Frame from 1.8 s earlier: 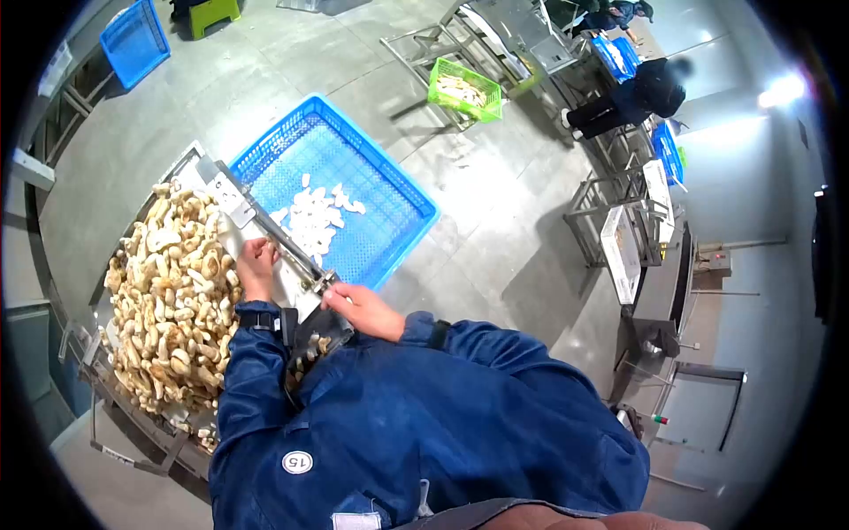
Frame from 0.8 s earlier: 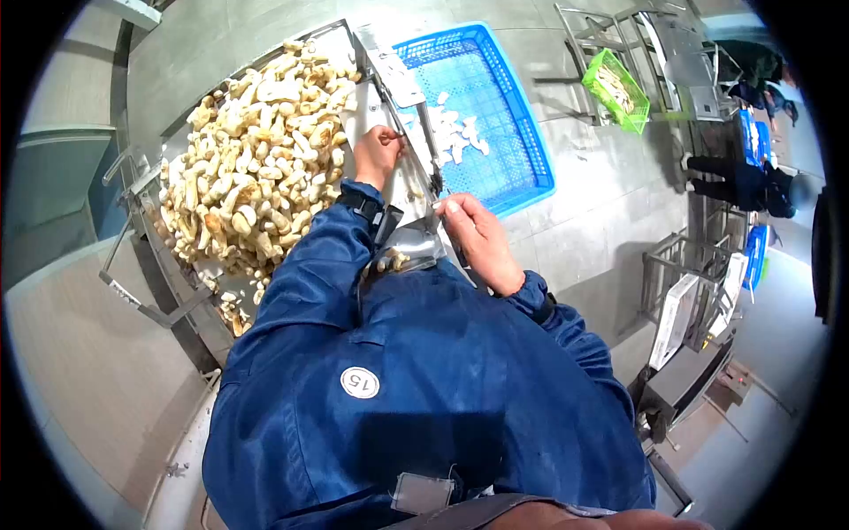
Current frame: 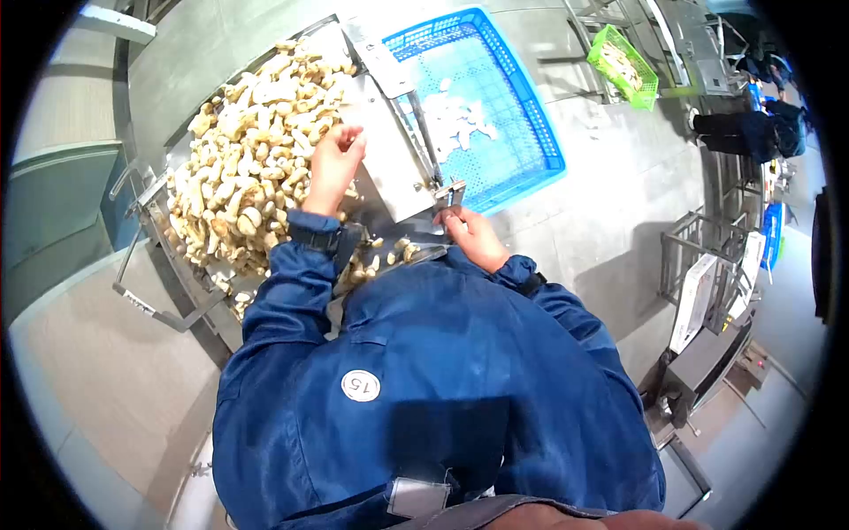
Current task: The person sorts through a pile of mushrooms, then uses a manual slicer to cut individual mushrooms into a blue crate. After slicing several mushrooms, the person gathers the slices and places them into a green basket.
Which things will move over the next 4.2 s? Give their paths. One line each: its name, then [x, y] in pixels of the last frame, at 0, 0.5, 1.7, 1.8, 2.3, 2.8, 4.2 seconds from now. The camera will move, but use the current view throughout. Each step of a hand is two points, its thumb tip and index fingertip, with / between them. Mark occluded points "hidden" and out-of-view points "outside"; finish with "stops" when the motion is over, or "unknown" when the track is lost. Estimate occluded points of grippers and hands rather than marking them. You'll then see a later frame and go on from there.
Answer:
left hand: [364, 138]/[362, 131] [348, 198]/[353, 190] [397, 129]/[381, 124] [403, 129]/[388, 119] [401, 141]/[391, 120] [403, 141]/[393, 120] [341, 215]/[341, 205]

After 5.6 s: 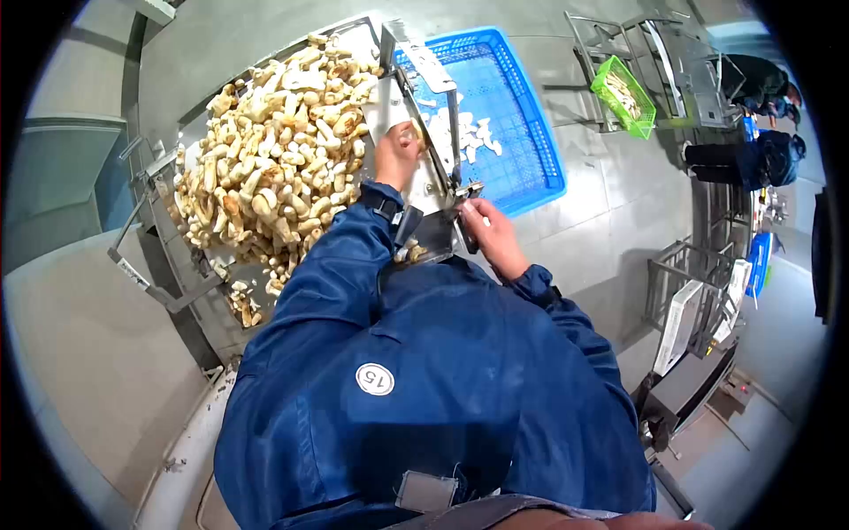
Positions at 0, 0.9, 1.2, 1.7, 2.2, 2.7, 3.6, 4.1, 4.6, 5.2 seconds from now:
metal slicer lever with blade: [439, 170] [443, 164] [443, 165] [443, 169] [445, 160] [438, 168] [428, 140] stops
pale mushroom: [413, 135] [410, 131] [412, 135] [413, 135] [418, 138] [422, 130] [398, 109] stops
handful of mushroom slices: hidden hidden hidden hidden hidden hidden hidden hidden [460, 119] [458, 101]
left hand: [421, 142]/[413, 126] [420, 137]/[413, 123] [419, 137]/[415, 122] [423, 139]/[416, 127] [420, 139]/[414, 130] [430, 132]/[420, 133] [400, 114]/[392, 104] stops
right hand: [466, 210]/[460, 216] [471, 205]/[462, 215] [462, 219]/[457, 227] [463, 219]/[455, 225] [475, 201]/[467, 206] [462, 217]/[456, 228] [496, 158]/[496, 157] [474, 162]/[477, 158] [451, 132]/[451, 128] [459, 102]/[461, 96]

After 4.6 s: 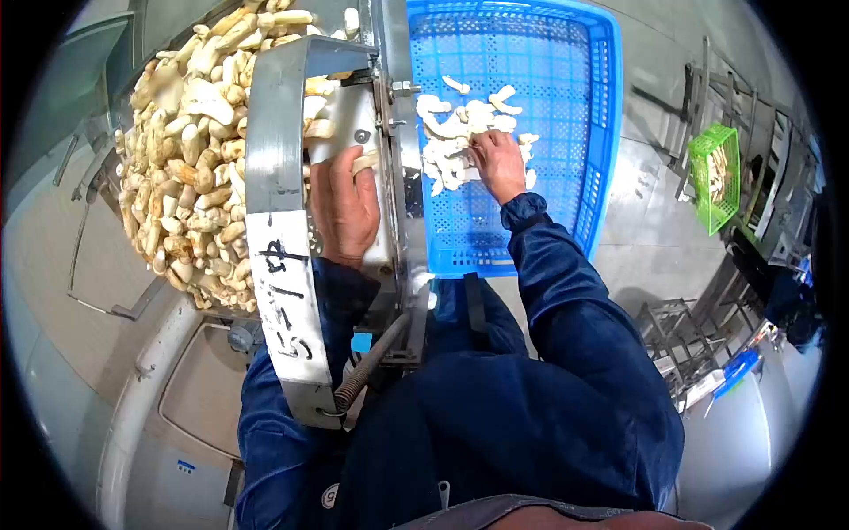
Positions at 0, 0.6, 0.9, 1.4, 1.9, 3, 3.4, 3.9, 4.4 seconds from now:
handful of mushroom slices: [494, 135] [503, 103] [502, 115] [543, 157] [573, 319] [220, 352] [204, 377] [212, 389] [223, 417]
left hand: [363, 171]/[356, 148] [364, 170]/[359, 148] [366, 169]/[360, 148] [366, 169]/[360, 151] [366, 182]/[361, 156] [198, 343]/[197, 345] [191, 372]/[186, 370] [190, 375]/[195, 376] [194, 417]/[211, 419]
right hand: [471, 150]/[475, 143] [503, 109]/[511, 97] [505, 120]/[512, 111] [549, 157]/[537, 150] [563, 343]/[572, 308] [246, 403]/[223, 388] [243, 403]/[226, 389] [285, 464]/[274, 453] [383, 446]/[387, 438]

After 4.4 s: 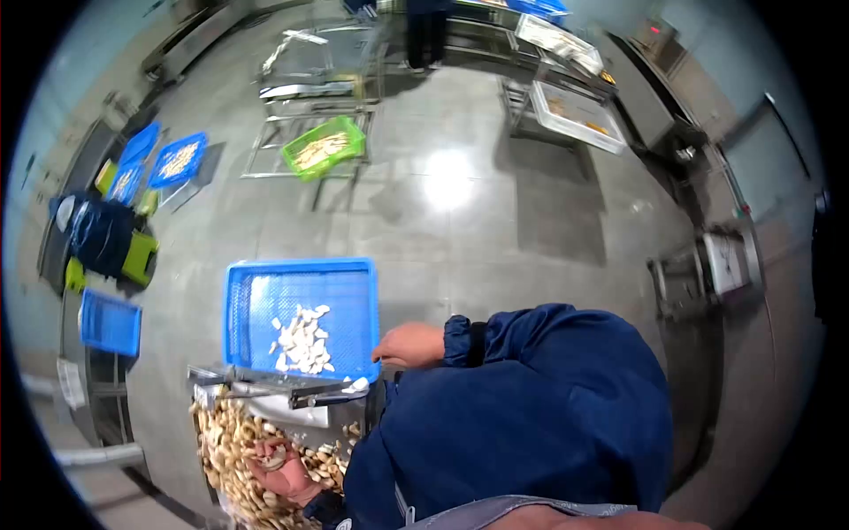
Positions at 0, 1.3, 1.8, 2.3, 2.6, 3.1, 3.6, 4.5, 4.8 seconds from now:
green plastic basket: [324, 147] [324, 147] [324, 147] [324, 147] [334, 218] [359, 239] [382, 262] [480, 470] [452, 509]
handful of mushroom slices: [273, 457] [446, 276] [378, 211] hidden hidden hidden hidden hidden hidden
left hand: [245, 457]/[247, 444] [429, 256]/[444, 260] [362, 204]/[369, 207] [347, 226]/[333, 228] [338, 219]/[342, 222] [369, 249]/[370, 250] [423, 269]/[421, 266] [505, 437]/[495, 436] [475, 481]/[461, 478]
right hand: [387, 365]/[377, 360] [583, 324]/[580, 320] [560, 283]/[558, 285] [521, 206]/[521, 208] [508, 196]/[510, 201] [519, 198]/[516, 199] [452, 137]/[449, 139] [312, 275]/[289, 281] [294, 312]/[270, 318]

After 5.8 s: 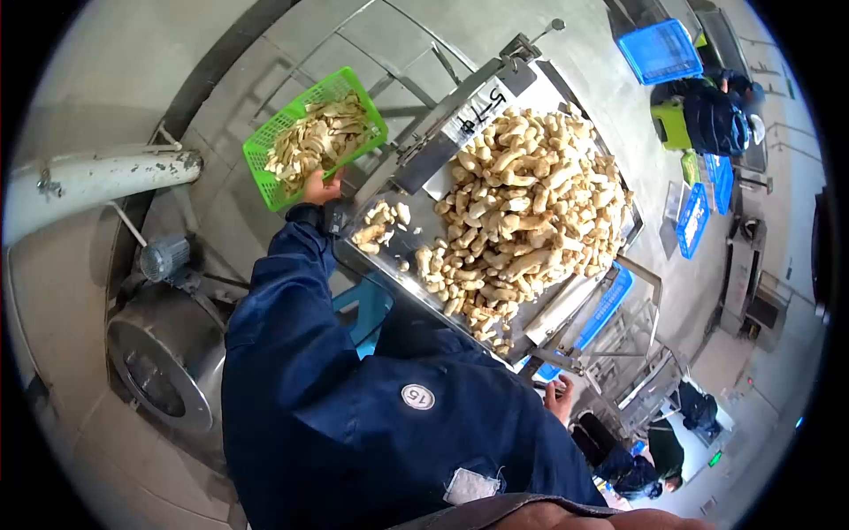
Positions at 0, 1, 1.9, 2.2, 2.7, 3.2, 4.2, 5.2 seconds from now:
green plastic basket: [316, 138] [328, 139] [341, 149] [345, 184] stops
metal slicer lever with blade: [566, 331] [566, 331] [566, 331] [566, 336] [572, 343] [584, 346] [573, 336] [565, 330]
pale mushroom: hidden hidden hidden hidden [500, 332] [563, 322] [570, 319] [571, 319]
left hand: [340, 179]/[333, 181] [295, 178]/[289, 176] [315, 214]/[314, 215] [287, 222]/[282, 213] [496, 339]/[494, 330] [558, 330]/[552, 324] [577, 311]/[574, 313] [579, 314]/[571, 316]
right hand: [550, 385]/[558, 379] [550, 384]/[561, 378] [555, 381]/[566, 375] [562, 378]/[555, 381] [562, 383]/[558, 382] [576, 392]/[567, 385] [566, 376]/[554, 377] [555, 371]/[542, 370]

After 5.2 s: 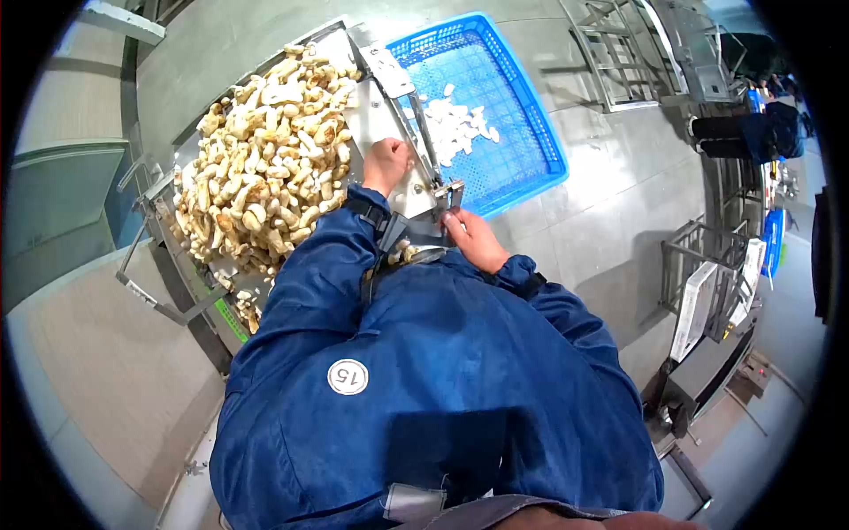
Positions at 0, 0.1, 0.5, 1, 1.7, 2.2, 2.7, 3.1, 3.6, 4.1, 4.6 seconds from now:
pale mushroom: hidden hidden hidden [372, 250] [389, 186] [400, 144] [402, 140] [402, 139] [404, 135] [407, 135] hidden
left hand: [405, 144]/[408, 154] [405, 141]/[408, 154] [366, 151]/[367, 145] [363, 269]/[364, 266] [384, 180]/[377, 179] [399, 143]/[396, 140] [400, 136]/[398, 134] [400, 136]/[398, 134] [402, 136]/[398, 134] [402, 140]/[400, 138] [413, 133]/[405, 121]

